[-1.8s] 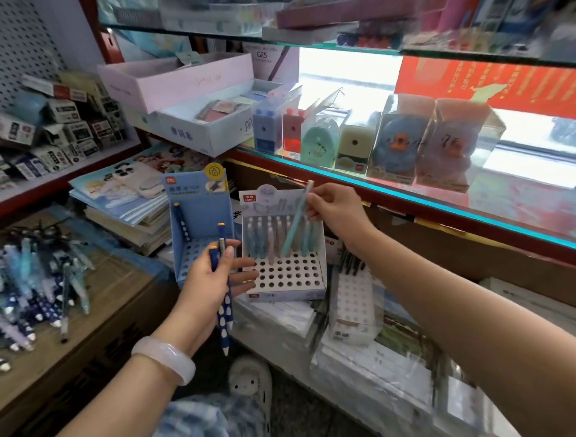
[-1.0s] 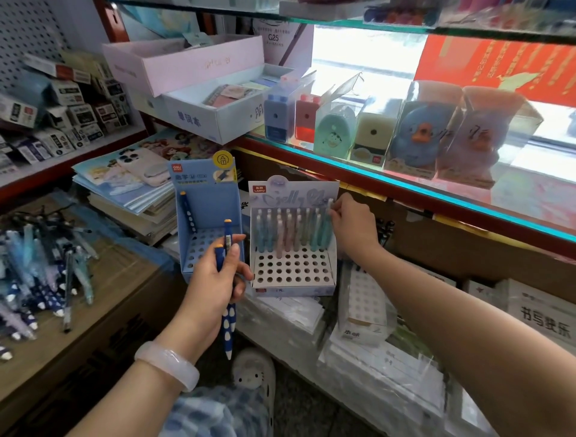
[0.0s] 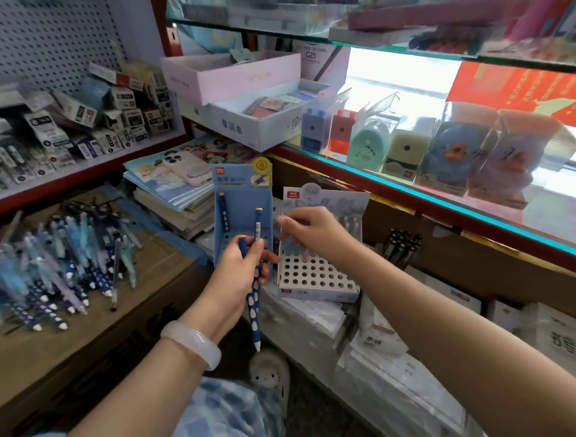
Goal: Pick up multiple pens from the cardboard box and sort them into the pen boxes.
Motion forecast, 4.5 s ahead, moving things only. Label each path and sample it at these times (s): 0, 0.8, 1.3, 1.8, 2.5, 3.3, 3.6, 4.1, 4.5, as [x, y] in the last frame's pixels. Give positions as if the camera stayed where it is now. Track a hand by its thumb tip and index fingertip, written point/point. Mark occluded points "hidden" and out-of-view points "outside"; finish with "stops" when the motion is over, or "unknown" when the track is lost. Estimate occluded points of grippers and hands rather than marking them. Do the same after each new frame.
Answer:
blue polka-dot pen: [256, 257] [245, 195] [233, 209] stops
blue polka-dot pen: [250, 295] [165, 274] [170, 263] [169, 261] [232, 193] [241, 209] stops
left hand: [259, 238]/[265, 243] [174, 220]/[185, 232] [173, 239]/[186, 233] [171, 239]/[185, 228] [175, 240]/[176, 216] [173, 248]/[170, 228] [163, 261]/[159, 244] [46, 240]/[46, 226] outside
right hand: [276, 217]/[275, 229] [251, 183]/[250, 189] [235, 199]/[240, 202] [231, 221]/[234, 231] [234, 180]/[238, 181] [241, 206]/[247, 206] [242, 219]/[249, 222] [146, 216]/[154, 219] [36, 207]/[45, 211]

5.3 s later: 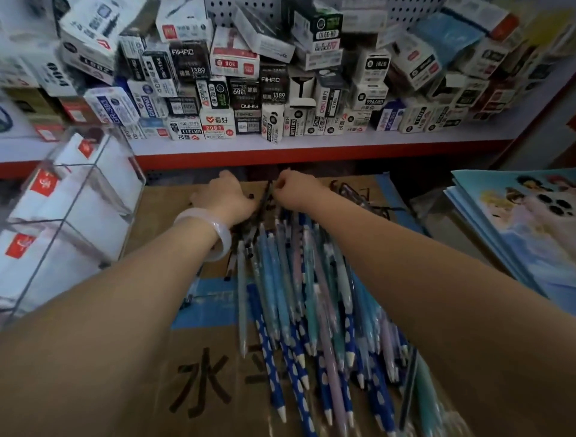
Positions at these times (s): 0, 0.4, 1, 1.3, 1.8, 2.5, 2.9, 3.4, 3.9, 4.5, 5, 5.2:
bunch of black and pale pens: [245, 225] [251, 225] [237, 186] [202, 231] [228, 282] [233, 294] [243, 296] [510, 427] outside hidden hidden hidden
left hand: [260, 198]/[232, 188] [262, 219]/[249, 215] [240, 169]/[228, 169] [217, 234]/[192, 241] [237, 290]/[222, 298] [267, 289]/[241, 291] [271, 303]/[273, 316] outside unknown
right hand: [270, 193]/[276, 185] [266, 206]/[271, 201] [286, 161]/[279, 161] [231, 247]/[226, 255] [245, 279]/[226, 280] [407, 283]/[382, 285] [418, 321]/[388, 324] outside unknown

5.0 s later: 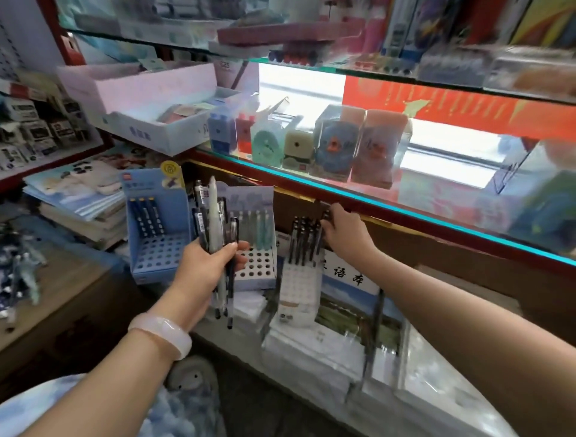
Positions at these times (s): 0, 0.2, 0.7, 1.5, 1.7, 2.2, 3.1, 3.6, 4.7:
bunch of black and pale pens: [217, 248] [220, 246] [234, 244] [208, 251] [201, 254] [192, 256] [197, 256] [214, 260] [217, 268]
black gel pen: hidden hidden hidden [249, 242] [298, 230] [289, 241] [288, 244] hidden [290, 248]
black gel pen: hidden hidden hidden hidden hidden hidden hidden [232, 248] [305, 240]
translucent white pen: [215, 225] [220, 221] [234, 222] [209, 229] [200, 234] [190, 233] [195, 234] [214, 240] [219, 250]
left hand: [232, 242]/[240, 241] [238, 238]/[244, 234] [250, 239]/[256, 235] [227, 244]/[229, 243] [218, 243]/[219, 247] [207, 245]/[210, 249] [214, 250]/[217, 245] [232, 254]/[237, 249] [230, 252]/[233, 254]
right hand: [322, 218]/[326, 211] [321, 223]/[323, 217] [316, 238]/[321, 241] [269, 205]/[264, 210] [315, 201]/[312, 202] [297, 223]/[301, 223] [292, 239]/[297, 242] [233, 219]/[231, 225] [310, 220]/[315, 224]

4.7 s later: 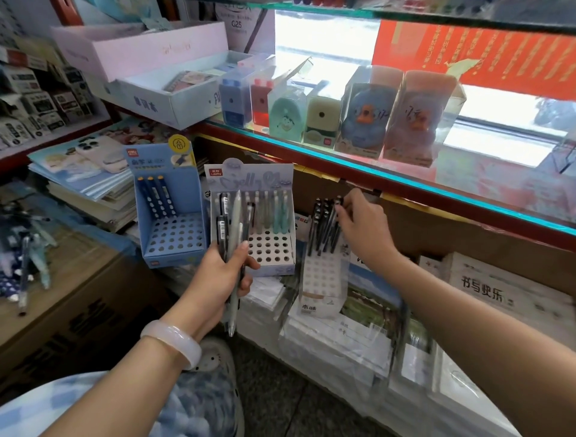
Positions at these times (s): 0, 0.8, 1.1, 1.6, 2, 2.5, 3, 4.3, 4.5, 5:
bunch of black and pale pens: [233, 257] [240, 258] [242, 253] [224, 244] [229, 247] [231, 249] [209, 252] [185, 253] [179, 255] [181, 273]
black gel pen: hidden [265, 246] [270, 239] [343, 221] [336, 230] hidden hidden hidden hidden hidden
translucent grey pen: hidden [248, 266] [248, 261] [232, 251] [237, 256] [242, 255] [252, 231] [270, 212] [257, 214] hidden
translucent white pen: [235, 236] [245, 237] [247, 230] [228, 221] [229, 223] [230, 225] [210, 227] [184, 229] [179, 231] [186, 245]
left hand: [247, 239]/[250, 241] [257, 250]/[263, 251] [260, 241]/[263, 240] [241, 229]/[244, 233] [242, 236]/[251, 234] [248, 239]/[256, 235] [229, 237]/[237, 236] [199, 244]/[204, 238] [193, 246]/[201, 246] [204, 257]/[207, 254]
right hand: [336, 203]/[341, 207] [294, 213]/[292, 216] [282, 202]/[279, 210] [349, 202]/[353, 193] [332, 225]/[338, 222] [319, 198]/[327, 204] [270, 193]/[264, 200] [279, 213]/[276, 216] [261, 205]/[262, 211] [203, 241]/[180, 232]

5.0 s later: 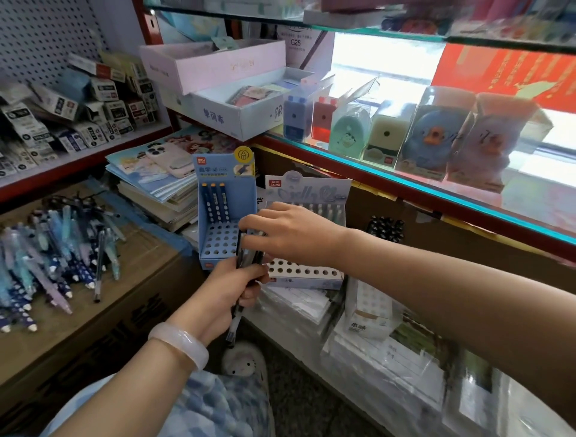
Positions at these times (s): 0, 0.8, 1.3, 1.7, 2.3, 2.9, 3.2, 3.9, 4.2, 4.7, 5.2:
bunch of black and pale pens: [244, 279] [241, 276] [242, 279] [254, 279] [249, 274] [247, 265] [271, 256] [311, 259] [312, 260] [306, 263] hidden
translucent white pen: [249, 252] [321, 212] [314, 232] [310, 234] [310, 229] [317, 229] stops
black gel pen: hidden hidden hidden hidden hidden [282, 251] [353, 230] [411, 249] [396, 259] [397, 260] hidden
black gel pen: hidden hidden hidden hidden hidden [256, 238] [279, 229] [329, 237] [334, 238] [332, 239] [379, 234]
black gel pen: hidden hidden hidden hidden hidden [241, 281] [264, 272] [300, 275] [302, 276] [296, 279] [287, 281]
left hand: [265, 266]/[269, 263] [260, 256]/[263, 263] [254, 269]/[262, 264] [267, 268]/[275, 262] [261, 259]/[273, 253] [261, 248]/[275, 252] [283, 241]/[295, 242] [324, 254]/[335, 249] [327, 256]/[337, 247] [326, 258]/[333, 247] [313, 253]/[324, 258]
right hand: [265, 250]/[247, 240] [311, 217]/[313, 219] [317, 239]/[319, 249] [313, 245]/[314, 252] [311, 241]/[311, 247] [299, 212]/[295, 222] [373, 196]/[367, 200] [418, 230]/[420, 240] [396, 243]/[403, 252] [384, 213]/[380, 211] [410, 202]/[405, 202]

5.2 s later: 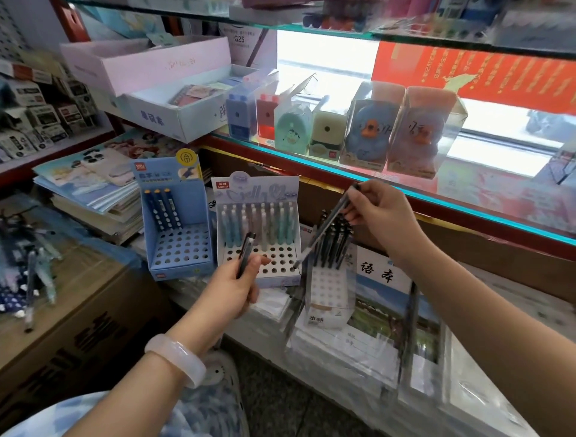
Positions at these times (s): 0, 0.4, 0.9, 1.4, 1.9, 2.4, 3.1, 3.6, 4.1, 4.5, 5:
black gel pen: [324, 227] [332, 246] [325, 244] [319, 252] hidden hidden hidden hidden hidden hidden hidden
black gel pen: [236, 284] [240, 280] [248, 277] [240, 276] [251, 268] [346, 230] [329, 254] hidden hidden hidden hidden
left hand: [260, 252]/[272, 256] [250, 257]/[263, 262] [262, 262]/[273, 264] [256, 261]/[265, 263] [263, 268]/[270, 273] [260, 286]/[257, 255] [258, 295]/[255, 254] [109, 270]/[107, 234] outside outside outside
right hand: [350, 194]/[345, 194] [344, 225]/[343, 229] [335, 221]/[335, 221] [322, 242]/[330, 246] [255, 236]/[257, 242] [360, 198]/[357, 196] [328, 242]/[338, 247] [134, 230]/[135, 208] outside outside outside

